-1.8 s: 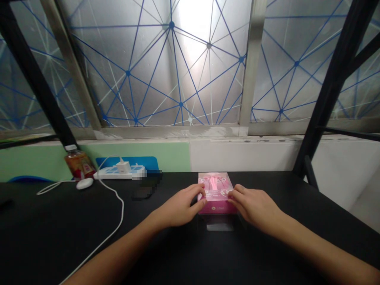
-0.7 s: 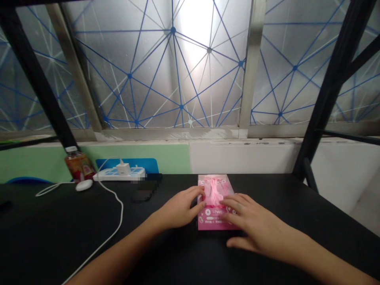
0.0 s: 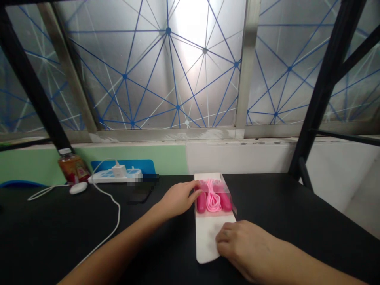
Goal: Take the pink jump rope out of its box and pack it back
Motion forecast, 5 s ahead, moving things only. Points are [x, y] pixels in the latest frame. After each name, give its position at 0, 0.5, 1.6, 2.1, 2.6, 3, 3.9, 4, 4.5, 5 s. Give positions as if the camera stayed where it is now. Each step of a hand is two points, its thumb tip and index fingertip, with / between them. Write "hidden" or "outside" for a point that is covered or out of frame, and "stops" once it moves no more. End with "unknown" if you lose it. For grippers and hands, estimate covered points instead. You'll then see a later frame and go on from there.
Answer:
clear plastic box: [213, 188] [215, 176] [200, 183] [200, 183] [200, 183] [200, 182] [197, 188] [197, 188] [201, 194] [200, 193]
pink and white cardboard insert: [215, 217] hidden [204, 246] [204, 246] [201, 246] [203, 251] [200, 257] [199, 257] [205, 231] [201, 233]
pink jump rope: [213, 198] hidden [203, 225] [204, 227] [199, 225] [200, 230] [198, 238] [198, 239] [202, 213] [199, 209]
left hand: [201, 192]/[202, 189] [207, 180]/[206, 177] [191, 213]/[195, 205] [192, 216]/[192, 206] [190, 214]/[188, 205] [188, 195]/[191, 184] [185, 204]/[189, 197] [183, 203]/[189, 197] [184, 208]/[194, 206] [183, 205]/[193, 201]

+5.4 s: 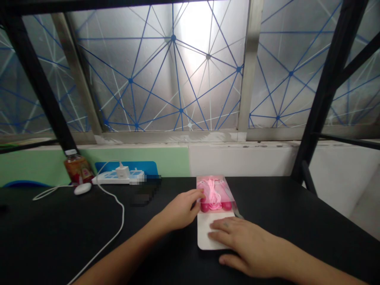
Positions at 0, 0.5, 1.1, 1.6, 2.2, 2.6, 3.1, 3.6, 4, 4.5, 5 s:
clear plastic box: [215, 192] [218, 195] [218, 196] [217, 196] [217, 197] [215, 196] [218, 198] stops
pink and white cardboard insert: [216, 215] [219, 205] [218, 201] [217, 199] [217, 200] [215, 199] [218, 201] stops
left hand: [201, 203]/[208, 202] [211, 213]/[211, 199] [207, 213]/[211, 200] [208, 214]/[211, 202] [204, 209]/[210, 202] [202, 208]/[208, 201] [208, 214]/[212, 206] [209, 212]/[213, 203] [208, 211]/[214, 201] [202, 214]/[212, 203] [211, 209]/[215, 202]
right hand: [224, 261]/[209, 240] [234, 215]/[229, 194] [234, 214]/[229, 198] [235, 207]/[231, 202] [237, 210]/[233, 204] [233, 219]/[227, 216] [235, 211]/[232, 210] [235, 211]/[225, 200] [236, 214]/[225, 202] [239, 214]/[226, 204] [235, 208]/[229, 206]

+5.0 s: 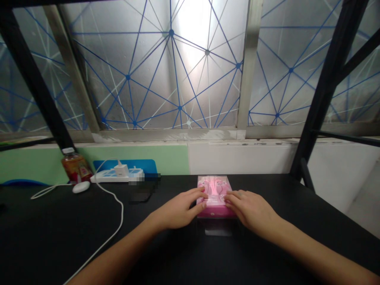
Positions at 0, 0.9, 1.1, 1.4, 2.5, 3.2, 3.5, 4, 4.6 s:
clear plastic box: [216, 195] [212, 183] [213, 182] [211, 183] [209, 187] [209, 187] [208, 185] [206, 185] [207, 187]
pink and white cardboard insert: [216, 199] [218, 231] [218, 236] [217, 245] [217, 251] [217, 243] [215, 246] [211, 250] [216, 240]
pink jump rope: [214, 191] [218, 211] [218, 216] [218, 226] [216, 231] [216, 225] [213, 226] [211, 233] [213, 219]
left hand: [206, 206]/[211, 199] [204, 191]/[205, 184] [204, 189]/[205, 182] [203, 188]/[204, 180] [202, 218]/[203, 209] [204, 206]/[205, 195] [198, 197]/[202, 186] [196, 197]/[197, 190] [193, 198]/[200, 195]
right hand: [231, 205]/[225, 202] outside unknown

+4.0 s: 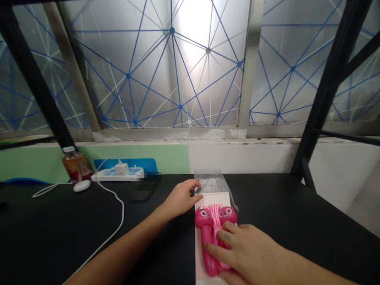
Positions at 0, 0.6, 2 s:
clear plastic box: [210, 184] [212, 187] [219, 193]
pink and white cardboard insert: [218, 253] [222, 242] [221, 217]
pink jump rope: [217, 234] [218, 220] [218, 197]
left hand: [200, 197]/[201, 190] [197, 199]/[204, 195] [204, 205]/[212, 201]
right hand: [222, 277]/[207, 251] [220, 246]/[210, 228] [227, 265]/[214, 238]

